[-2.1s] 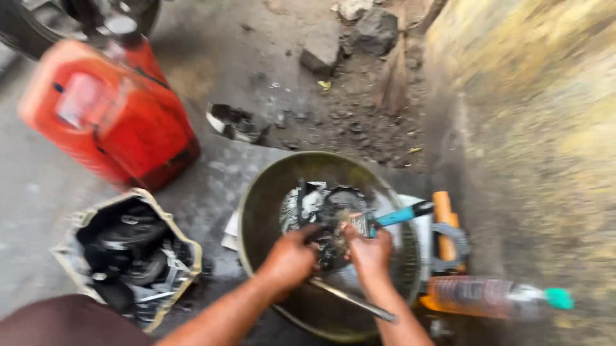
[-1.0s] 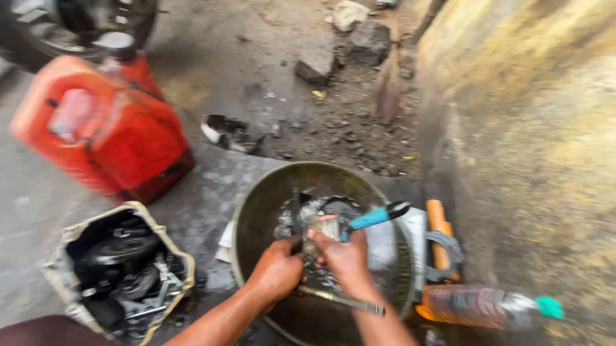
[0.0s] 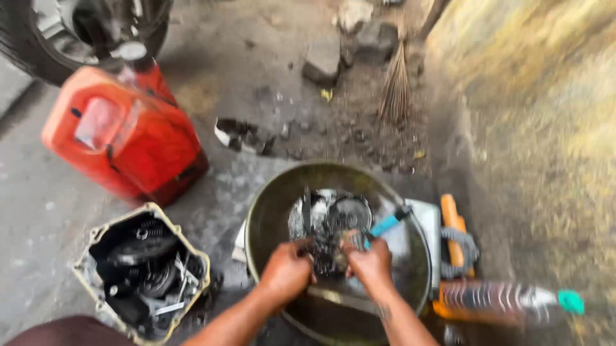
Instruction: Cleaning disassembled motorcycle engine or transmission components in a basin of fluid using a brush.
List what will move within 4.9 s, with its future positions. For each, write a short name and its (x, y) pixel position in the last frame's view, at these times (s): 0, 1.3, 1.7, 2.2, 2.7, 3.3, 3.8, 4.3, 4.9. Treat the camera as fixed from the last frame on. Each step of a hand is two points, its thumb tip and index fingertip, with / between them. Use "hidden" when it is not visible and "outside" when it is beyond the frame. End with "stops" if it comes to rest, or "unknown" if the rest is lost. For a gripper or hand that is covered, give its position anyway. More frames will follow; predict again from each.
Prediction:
paintbrush with turquoise handle: (371, 234) (357, 231) (347, 240) (372, 238) (366, 219) (371, 224) (384, 239) (374, 217) (371, 219)
metal gear shift shaft with lever arm: (322, 288) (322, 269) (312, 273) (299, 261) (324, 273) (319, 281) (314, 257) (316, 273) (324, 286)
left hand: (304, 253)/(310, 236) (313, 247)/(326, 249) (300, 221)/(318, 246) (289, 217)/(303, 235) (316, 243)/(325, 225) (313, 241)/(320, 228) (296, 244)/(292, 224) (308, 236)/(309, 223) (323, 250)/(331, 236)
right hand: (338, 238)/(348, 244) (323, 235)/(331, 225) (317, 244)/(317, 232) (347, 245)/(349, 237) (336, 224)/(342, 215) (332, 221)/(337, 212) (349, 236)/(354, 240) (338, 231)/(343, 222) (346, 224)/(351, 216)

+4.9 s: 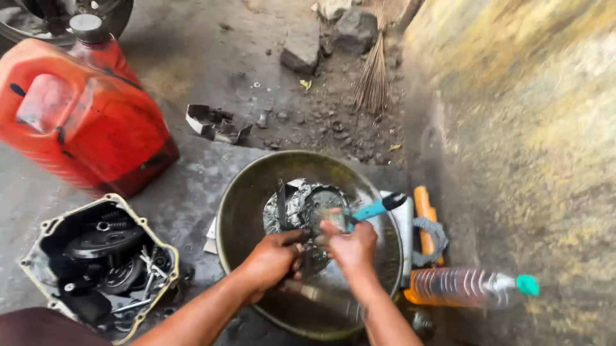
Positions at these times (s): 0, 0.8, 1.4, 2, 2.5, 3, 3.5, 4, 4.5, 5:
paintbrush with turquoise handle: (353, 217) (349, 233) (345, 226) (353, 220) (352, 222) (320, 251) (348, 220) (342, 234) (363, 256) (318, 254)
metal gear shift shaft with lever arm: (306, 284) (297, 285) (296, 271) (293, 279) (297, 279) (290, 270) (299, 284) (295, 270) (304, 216) (299, 215)
left hand: (305, 248)/(313, 235) (292, 241)/(294, 229) (283, 237)/(283, 221) (288, 244)/(291, 226) (284, 245)/(285, 228) (278, 228)/(278, 216) (296, 242)/(296, 227) (281, 230)/(284, 230) (305, 192)/(305, 189) (296, 198)/(295, 185)
right hand: (328, 222)/(333, 215) (318, 219)/(325, 216) (321, 250)/(331, 249) (315, 226)/(323, 222) (316, 226)/(331, 231) (309, 258)/(321, 254) (313, 225)/(319, 220) (321, 242)/(334, 243) (335, 268)/(338, 268) (316, 253)/(319, 242)

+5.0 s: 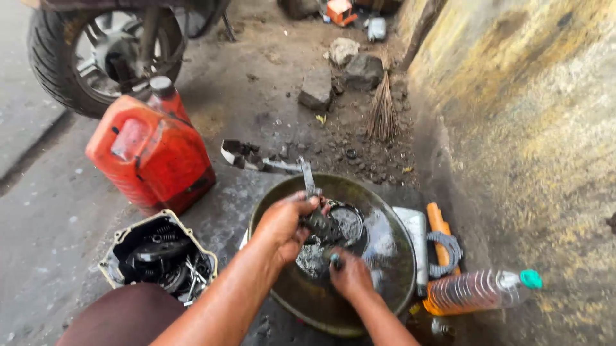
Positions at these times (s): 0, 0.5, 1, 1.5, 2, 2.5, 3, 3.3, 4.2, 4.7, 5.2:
paintbrush with turquoise handle: (336, 261) (374, 238) (363, 250) (376, 250) (383, 223) (382, 222) (378, 233) (367, 258) (341, 246) (349, 237) (365, 238)
metal gear shift shaft with lever arm: (316, 215) (332, 241) (341, 248) (346, 247) (344, 243) (344, 243) (347, 241) (341, 248) (315, 216) (329, 232) (335, 246)
left hand: (313, 201)/(312, 192) (333, 213)/(344, 221) (340, 223)/(353, 230) (340, 230)/(352, 230) (339, 221)/(353, 232) (340, 220)/(351, 231) (338, 222)/(347, 226) (335, 224)/(345, 225) (313, 206)/(313, 206) (329, 209)/(342, 217) (330, 212)/(345, 224)
right hand: (334, 260)/(337, 250) (351, 244)/(363, 231) (343, 248)/(352, 229) (350, 240)/(360, 229) (356, 233)/(365, 225) (346, 235)/(357, 228) (349, 236)/(360, 227) (345, 241)/(355, 232) (333, 257)/(339, 250) (340, 226)/(356, 217) (347, 225)/(357, 216)

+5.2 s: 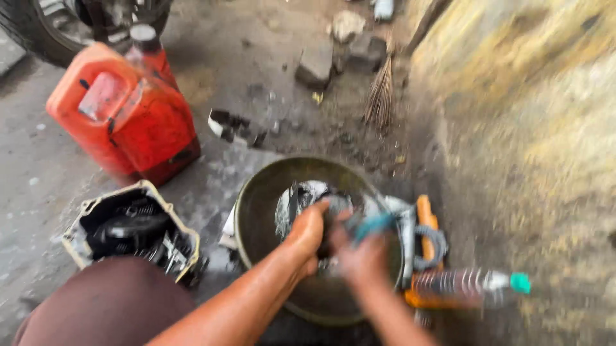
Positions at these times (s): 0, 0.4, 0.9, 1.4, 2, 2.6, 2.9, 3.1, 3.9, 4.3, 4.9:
paintbrush with turquoise handle: (362, 231) (357, 235) (345, 253) (359, 224) (347, 240) (370, 210) (346, 233) (384, 218) (379, 215) (404, 214) (370, 207)
metal gear shift shaft with lever arm: (327, 235) (328, 231) (325, 240) (323, 234) (325, 228) (328, 224) (323, 224) (323, 219) (334, 234) (332, 233) (331, 239)
left hand: (325, 200)/(341, 213) (327, 212)/(335, 219) (323, 214)/(330, 222) (321, 207)/(327, 214) (322, 210)/(328, 215) (318, 209)/(329, 212) (316, 208)/(327, 212) (310, 209)/(323, 205) (331, 232)/(343, 221) (326, 233)/(339, 218) (319, 234)/(341, 228)
right hand: (344, 215)/(356, 207) (345, 222)/(353, 218) (342, 225)/(351, 216) (362, 205)/(367, 203) (340, 225)/(341, 215) (335, 228)/(341, 219) (338, 209)/(352, 214) (354, 217)/(365, 222) (355, 218)/(361, 210) (374, 215)/(382, 212) (337, 226)/(350, 219)

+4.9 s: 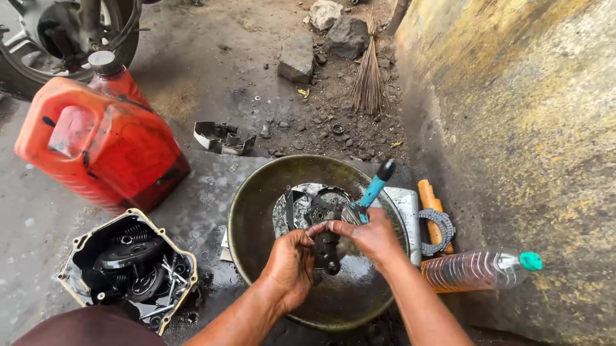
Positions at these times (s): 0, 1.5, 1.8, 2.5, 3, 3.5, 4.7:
paintbrush with turquoise handle: (364, 203) (331, 224) (328, 230) (322, 229) (309, 254) (327, 236) (354, 238)
metal gear shift shaft with lever arm: (326, 242) (297, 229) (300, 233) (291, 228) (297, 225) (295, 239) (297, 218)
left hand: (312, 241)/(334, 231) (300, 198)/(309, 201) (299, 206)/(312, 206) (291, 206)/(309, 204) (296, 213)/(308, 211) (291, 214)/(307, 213) (278, 214)/(284, 208)
right hand: (332, 227)/(345, 218) (305, 227)/(309, 212) (304, 230)/(304, 218) (304, 236)/(302, 227) (300, 237)/(298, 232) (297, 232)/(299, 224) (347, 236)/(355, 239)

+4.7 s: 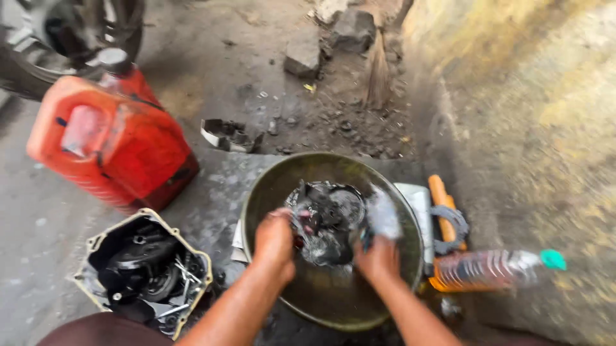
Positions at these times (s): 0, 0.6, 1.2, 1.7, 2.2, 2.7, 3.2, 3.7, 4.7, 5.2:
paintbrush with turquoise handle: (364, 238) (369, 207) (368, 205) (363, 203) (352, 223) (349, 199) (370, 201) (362, 218) (345, 225) (329, 214)
metal gear shift shaft with lever arm: (308, 219) (328, 234) (327, 236) (323, 248) (319, 247) (312, 236) (313, 238) (309, 221) (310, 254) (292, 250)
left hand: (289, 214)/(295, 209) (316, 220)/(324, 221) (320, 220)/(332, 222) (310, 214)/(324, 225) (311, 217)/(325, 223) (304, 216)/(319, 224) (299, 220)/(309, 225) (294, 205)/(307, 211) (297, 221)/(308, 228) (295, 229)/(306, 230)
right hand: (357, 237)/(365, 239) (340, 217)/(350, 215) (331, 227)/(334, 222) (331, 216)/(337, 215) (324, 219)/(334, 216) (330, 206)/(336, 202) (344, 216)/(357, 207) (335, 241)/(344, 229) (325, 223)/(331, 219) (324, 217)/(327, 209)

